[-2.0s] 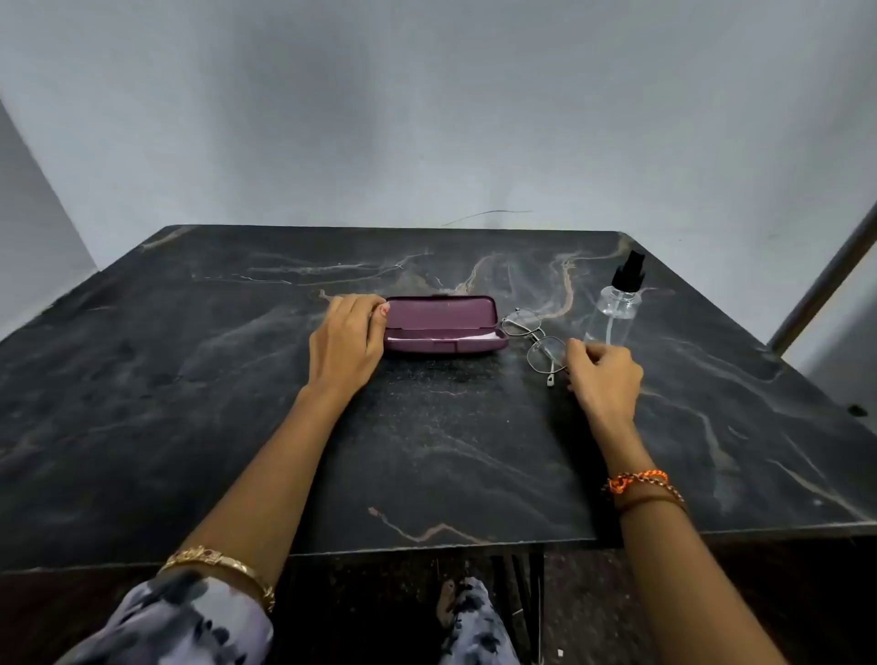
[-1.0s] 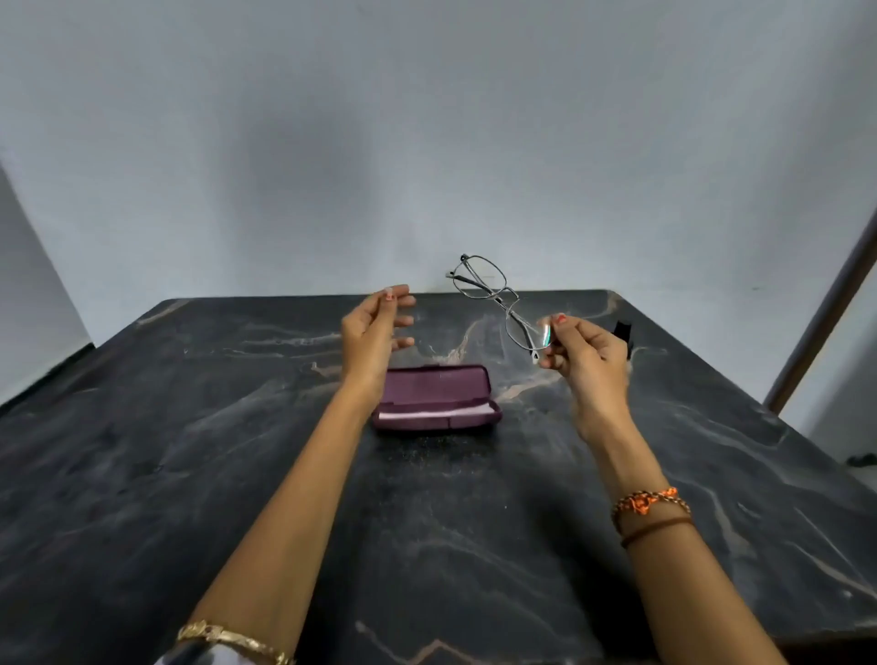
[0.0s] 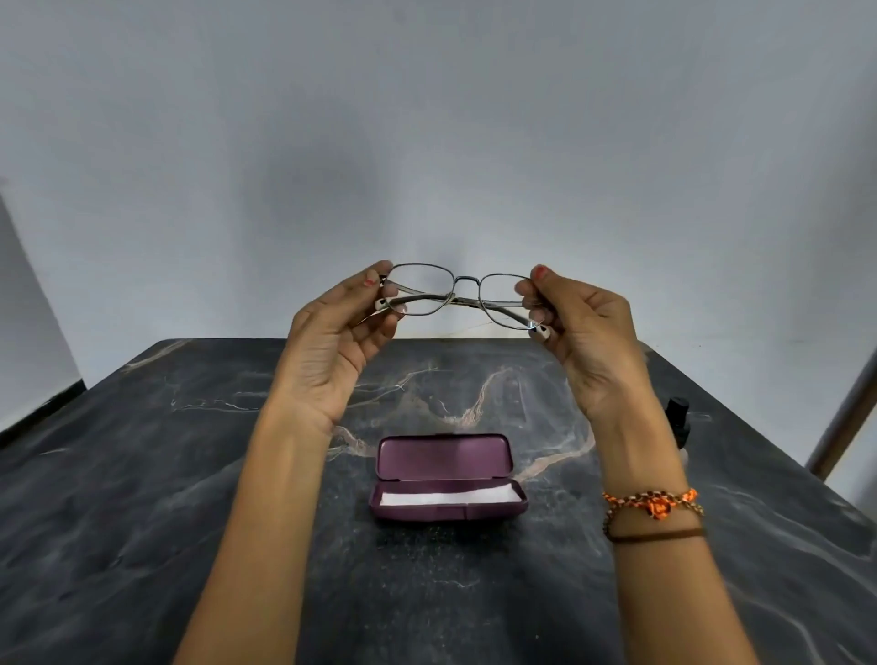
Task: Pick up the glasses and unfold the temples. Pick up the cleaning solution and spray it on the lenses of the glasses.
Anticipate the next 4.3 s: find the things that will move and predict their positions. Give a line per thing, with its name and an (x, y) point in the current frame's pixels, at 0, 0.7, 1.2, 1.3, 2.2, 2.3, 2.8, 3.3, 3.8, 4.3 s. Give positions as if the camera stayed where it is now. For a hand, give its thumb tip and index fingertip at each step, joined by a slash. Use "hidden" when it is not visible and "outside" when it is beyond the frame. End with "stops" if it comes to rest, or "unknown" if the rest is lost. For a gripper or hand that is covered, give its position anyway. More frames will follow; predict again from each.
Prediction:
metal-framed eyeglasses: (466, 291) (474, 273) (457, 270) (458, 267) (487, 282) (496, 281) (545, 295) (543, 325) (567, 363) (574, 382)
clear spray bottle with black nozzle: (678, 441) (678, 441) (678, 441) (678, 441) (678, 441) (678, 441) (678, 441) (678, 441) (657, 461) (615, 457)
left hand: (382, 281)/(398, 269) (384, 263)/(394, 259) (367, 258)/(384, 252) (364, 255)/(381, 252) (392, 281)/(385, 252) (405, 286)/(395, 246) (450, 315)/(454, 278) (460, 322)/(457, 306) (486, 345)/(486, 340) (507, 367)/(499, 365)
right hand: (530, 267)/(516, 291) (561, 258)/(533, 280) (562, 264)/(520, 281) (576, 261)/(520, 279) (578, 258)/(558, 286) (590, 256)/(564, 281) (632, 258)/(610, 268) (632, 393)/(680, 361) (628, 429)/(673, 379) (571, 426)/(603, 366)

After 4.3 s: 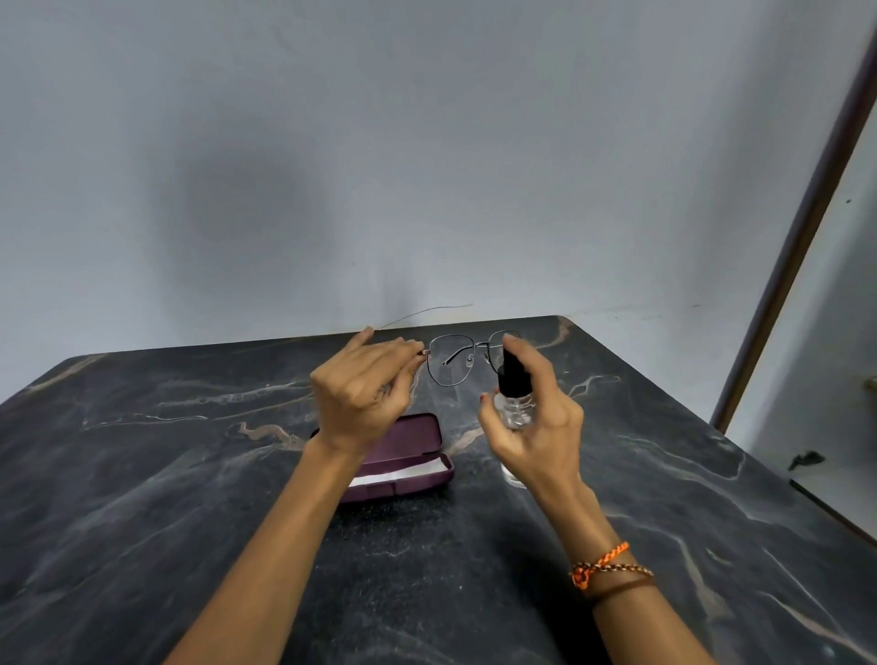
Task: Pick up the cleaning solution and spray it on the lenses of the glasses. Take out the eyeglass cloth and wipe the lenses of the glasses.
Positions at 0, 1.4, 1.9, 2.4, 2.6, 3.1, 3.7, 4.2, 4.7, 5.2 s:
metal-framed eyeglasses: (480, 354) (459, 329) (462, 331) (425, 294) (418, 296) (377, 284) (305, 311) (352, 316) (341, 319) (351, 313)
clear spray bottle with black nozzle: (515, 415) (550, 404) (561, 403) (553, 408) (554, 416) stops
white eyeglass cloth: (393, 474) (393, 474) (393, 474) (393, 474) (393, 474) (393, 474) (393, 474) (380, 479) (382, 479) (409, 409)
left hand: (418, 345)/(412, 345) (386, 324)/(383, 321) (387, 326)/(385, 324) (356, 312)/(340, 297) (347, 303)/(333, 291) (304, 299)/(290, 288) (234, 326)/(219, 316) (285, 322)/(272, 314) (275, 324)/(259, 315) (283, 319)/(268, 309)
right hand: (483, 395)/(503, 337) (526, 379)/(562, 329) (543, 376)/(592, 327) (521, 392)/(582, 349) (517, 388)/(587, 347) (460, 406)/(467, 380) (421, 458)/(426, 460) (427, 463)/(432, 458) (425, 452)/(431, 461) (433, 390)/(416, 396)

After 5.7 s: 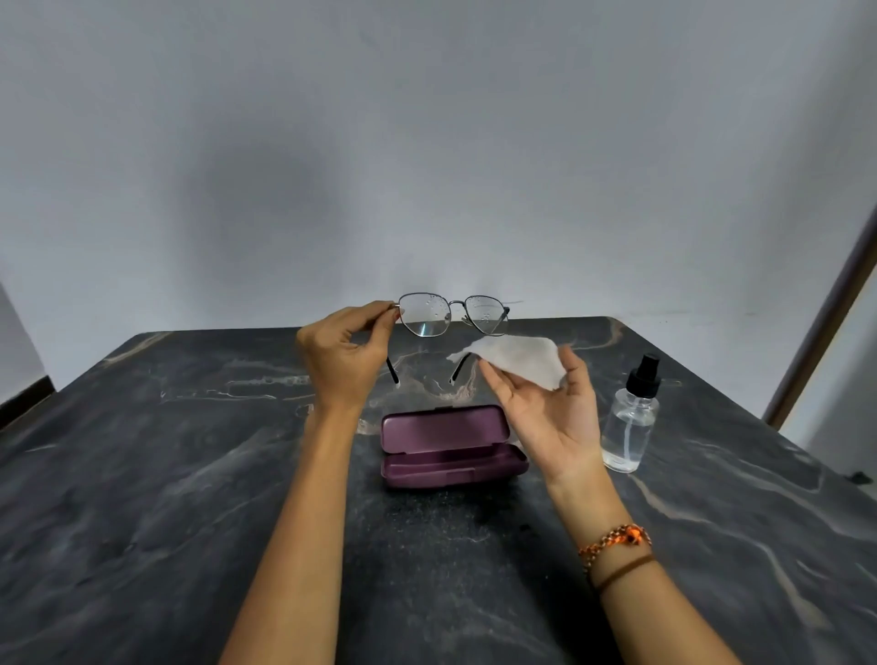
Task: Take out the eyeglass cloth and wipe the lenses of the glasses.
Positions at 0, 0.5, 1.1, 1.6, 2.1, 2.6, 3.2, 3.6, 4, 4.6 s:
metal-framed eyeglasses: (458, 313) (479, 331) (494, 342) (524, 351) (538, 360) (540, 370) (537, 369) (534, 370) (529, 364) (520, 361)
white eyeglass cloth: (515, 358) (530, 374) (532, 358) (540, 354) (560, 358) (566, 362) (569, 359) (565, 362) (567, 361) (557, 365)
left hand: (397, 312)/(385, 302) (418, 324)/(414, 316) (431, 332)/(427, 320) (473, 341)/(472, 332) (488, 351)/(486, 342) (482, 371)/(485, 357) (480, 372)/(484, 365) (472, 367)/(477, 358) (464, 367)/(471, 355) (454, 362)/(462, 351)
right hand: (550, 342)/(514, 333) (543, 376)/(526, 341) (528, 367)/(526, 358) (538, 360)/(535, 353) (559, 357)/(554, 354) (563, 362)/(574, 356) (566, 361)/(576, 342) (557, 362)/(567, 351) (565, 358)/(570, 348) (549, 360)/(553, 347)

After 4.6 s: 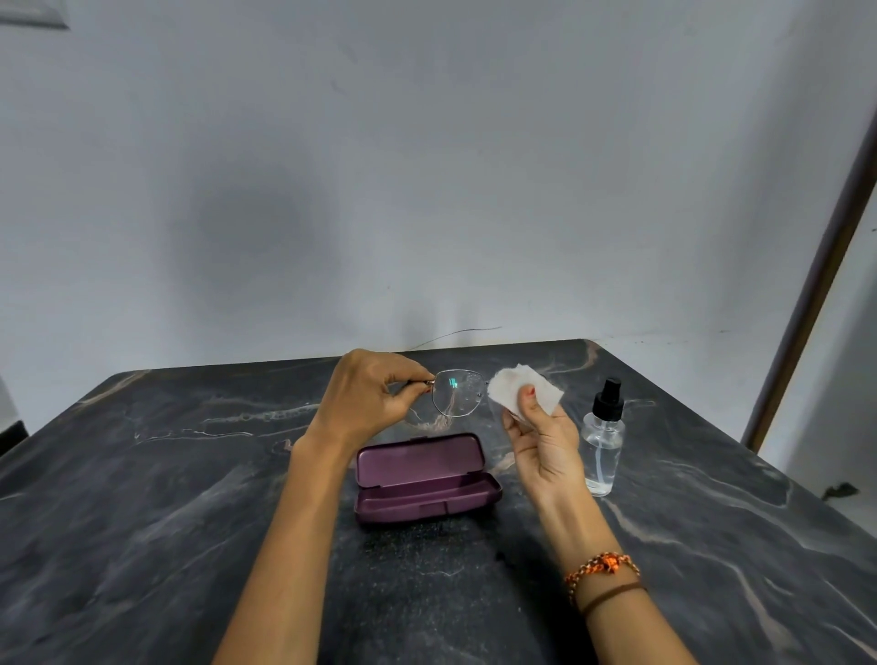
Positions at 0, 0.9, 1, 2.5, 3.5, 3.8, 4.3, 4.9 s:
white eyeglass cloth: (523, 391) (507, 397) (510, 395) (515, 392) (531, 397) (519, 399) stops
right hand: (516, 386)/(519, 374) (501, 390)/(506, 388) (505, 387)/(510, 386) (506, 384)/(503, 376) (538, 378)/(530, 382) (516, 384)/(515, 387) (508, 384)/(516, 385) (508, 389)/(521, 381)

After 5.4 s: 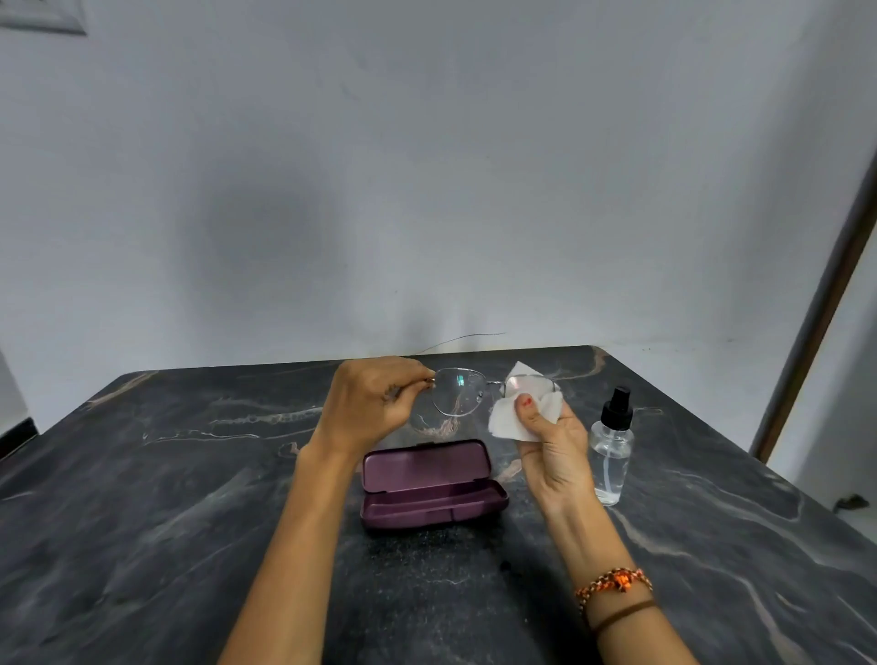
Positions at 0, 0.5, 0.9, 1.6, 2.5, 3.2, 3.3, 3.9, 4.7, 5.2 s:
metal-framed eyeglasses: (493, 391) (474, 345) (470, 329) (455, 323) (444, 313) (406, 280) (391, 257) (417, 268) (428, 278) (429, 280)
white eyeglass cloth: (525, 407) (512, 346) (507, 344) (496, 317) (503, 320) (501, 312) (501, 309) (449, 311) (436, 310) (445, 320)
left hand: (427, 385)/(430, 380) (403, 352)/(405, 346) (392, 341)/(394, 336) (379, 333)/(381, 331) (363, 323)/(360, 318) (334, 297)/(315, 283) (327, 292)/(310, 279) (355, 298)/(352, 295) (365, 303)/(363, 299) (367, 303)/(364, 303)
right hand: (513, 396)/(525, 381) (504, 325)/(515, 319) (494, 320)/(506, 309) (481, 291)/(487, 292) (502, 284)/(494, 302) (509, 285)/(499, 292) (510, 283)/(495, 291) (471, 280)/(443, 288) (453, 284)/(422, 291) (468, 291)/(444, 303)

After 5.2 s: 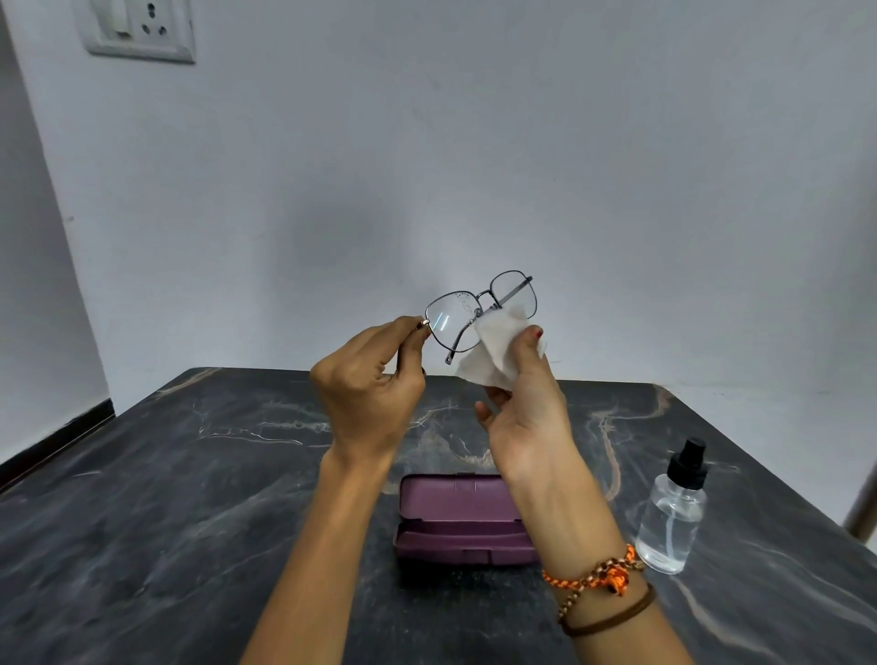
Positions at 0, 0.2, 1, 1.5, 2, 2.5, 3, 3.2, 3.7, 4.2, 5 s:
metal-framed eyeglasses: (486, 304) (495, 306) (527, 325) (526, 332) (536, 328) (522, 316) (538, 326) (533, 320) (534, 326) (529, 302) (530, 325)
left hand: (420, 323)/(417, 324) (430, 325)/(428, 326) (452, 348)/(459, 343) (433, 345)/(449, 341) (443, 351)/(447, 346) (427, 338)/(433, 336) (433, 342)/(442, 335) (431, 342)/(442, 335) (418, 339)/(443, 344) (434, 345)/(446, 342) (437, 343)/(442, 334)
right hand: (526, 318)/(499, 329) (527, 318)/(492, 324) (500, 311)/(486, 320) (480, 325)/(489, 328) (486, 318)/(487, 331) (470, 326)/(482, 314) (480, 326)/(484, 315) (477, 322)/(482, 311) (469, 355)/(472, 330) (493, 317)/(483, 306) (489, 314)/(488, 318)

